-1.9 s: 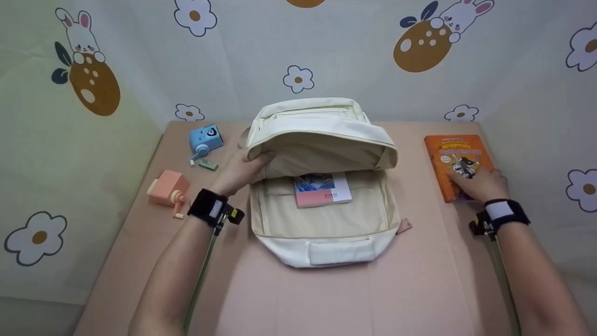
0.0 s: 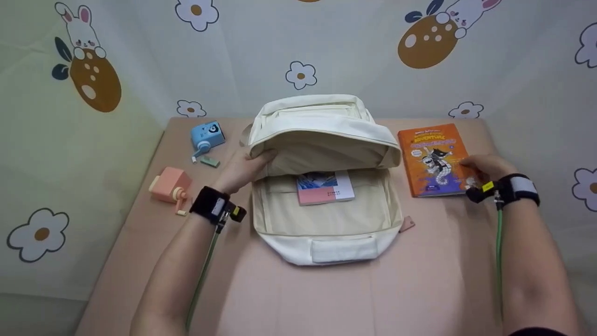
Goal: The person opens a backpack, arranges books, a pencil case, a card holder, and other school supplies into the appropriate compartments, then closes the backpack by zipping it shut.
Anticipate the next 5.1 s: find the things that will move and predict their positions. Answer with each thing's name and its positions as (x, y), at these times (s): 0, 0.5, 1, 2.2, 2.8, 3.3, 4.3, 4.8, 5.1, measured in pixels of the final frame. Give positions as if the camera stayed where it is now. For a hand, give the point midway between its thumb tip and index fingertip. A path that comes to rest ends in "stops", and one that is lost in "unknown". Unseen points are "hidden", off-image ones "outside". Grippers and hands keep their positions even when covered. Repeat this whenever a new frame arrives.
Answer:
orange hardcover book: hidden (436, 157) hidden (351, 224) (338, 200) (328, 187) stops

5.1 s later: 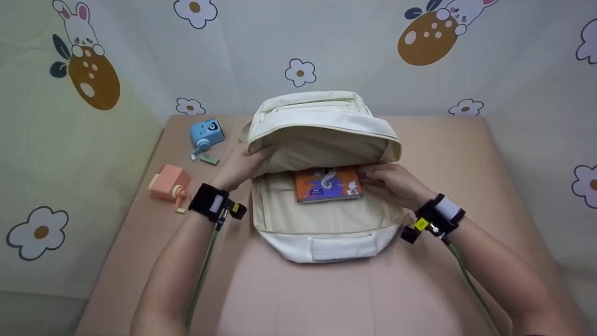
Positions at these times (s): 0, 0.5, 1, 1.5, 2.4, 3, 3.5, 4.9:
left hand: (271, 146) (271, 147) (271, 145) (270, 157) (271, 190) (272, 204) (265, 207) (244, 188)
right hand: (359, 174) (390, 167) (392, 152) (390, 164) (382, 190) (380, 198) (380, 204) (304, 192)

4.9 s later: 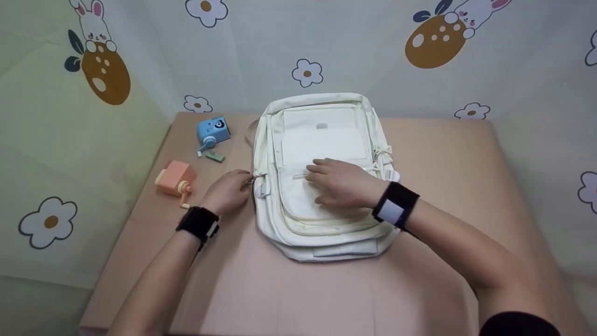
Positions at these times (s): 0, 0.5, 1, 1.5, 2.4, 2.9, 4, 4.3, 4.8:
left hand: (249, 186) (251, 188) (250, 185) (250, 190) (246, 192) (247, 188) (250, 207) stops
right hand: (309, 191) (273, 191) (265, 193) stops

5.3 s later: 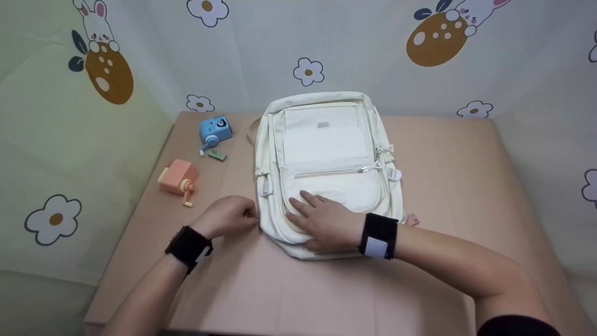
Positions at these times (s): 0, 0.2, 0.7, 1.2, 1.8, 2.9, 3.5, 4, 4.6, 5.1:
left hand: (250, 224) (251, 232) (250, 233) (250, 232) (252, 234) (279, 248) (277, 249) (281, 252) (308, 254) (310, 252)

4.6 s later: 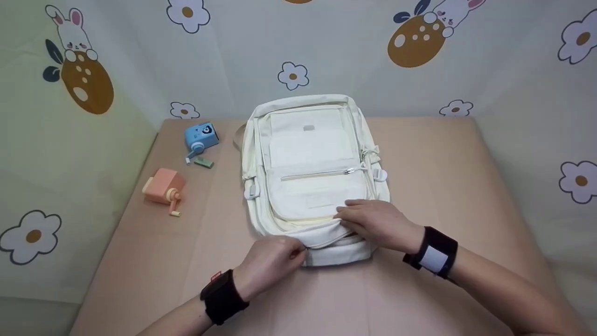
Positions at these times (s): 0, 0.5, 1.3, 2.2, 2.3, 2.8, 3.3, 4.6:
left hand: (298, 259) (300, 257) (301, 257) (332, 252) (332, 254) (295, 242) (281, 231) (283, 229)
right hand: (335, 224) (346, 223) (375, 219) (374, 220) (374, 220) (373, 219) (375, 219) (351, 241)

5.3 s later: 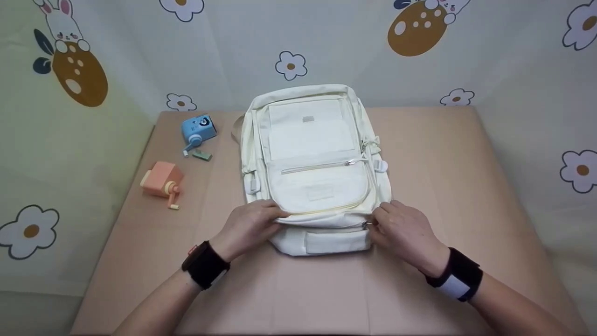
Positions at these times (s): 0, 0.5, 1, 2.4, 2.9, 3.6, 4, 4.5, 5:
left hand: (283, 223) (306, 229) (314, 229) (343, 232) (341, 225) (339, 225) (334, 226) stops
right hand: (373, 229) (373, 229) (368, 230) (392, 216) (391, 215) (395, 192) (391, 195) (389, 197) (387, 182)

